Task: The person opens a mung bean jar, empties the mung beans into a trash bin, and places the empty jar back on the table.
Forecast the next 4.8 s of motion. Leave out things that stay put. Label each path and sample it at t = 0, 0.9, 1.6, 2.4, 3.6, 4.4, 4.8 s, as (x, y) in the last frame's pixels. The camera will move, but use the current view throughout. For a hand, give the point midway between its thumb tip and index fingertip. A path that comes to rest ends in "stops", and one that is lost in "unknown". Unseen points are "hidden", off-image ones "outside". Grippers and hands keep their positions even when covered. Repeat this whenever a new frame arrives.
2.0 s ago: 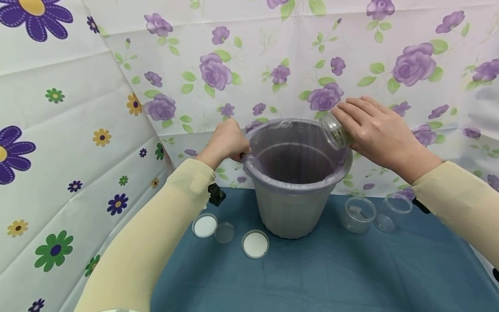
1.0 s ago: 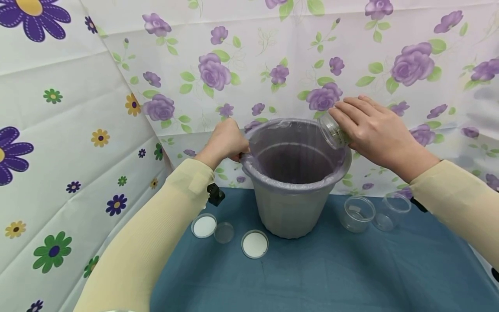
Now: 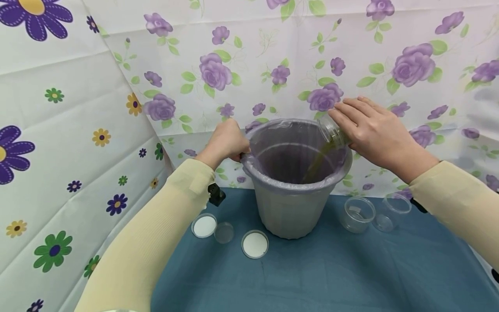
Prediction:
clear plastic jar: (337, 129) (336, 129) (334, 128) (333, 131) (332, 131) (329, 135) (329, 136)
right hand: (333, 124) (332, 123) (330, 121) (327, 122) (326, 123) (326, 128) (323, 128)

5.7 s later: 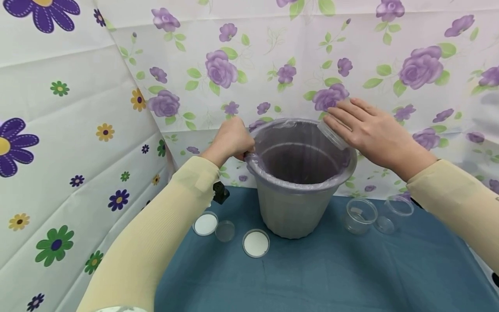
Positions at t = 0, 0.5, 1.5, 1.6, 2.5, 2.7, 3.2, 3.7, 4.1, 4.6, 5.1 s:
clear plastic jar: (337, 132) (339, 134) (348, 128) (347, 128) (338, 132) (339, 129) (346, 129) (369, 131) (388, 145) (394, 160) (377, 193)
right hand: (334, 125) (332, 128) (344, 129) (342, 130) (333, 125) (333, 121) (340, 130) (360, 136) (373, 145) (386, 158) (370, 187)

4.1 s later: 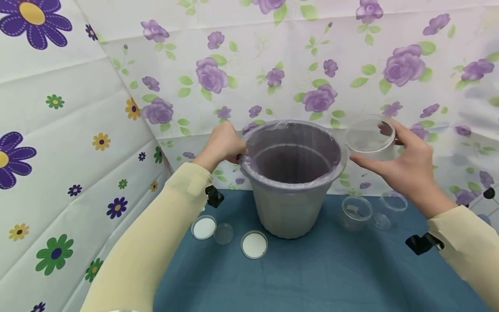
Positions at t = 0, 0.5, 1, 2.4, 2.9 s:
clear plastic jar: (373, 142) (381, 157) (366, 189) (334, 230) (333, 231)
right hand: (359, 143) (373, 154) (359, 184) (328, 225) (326, 227)

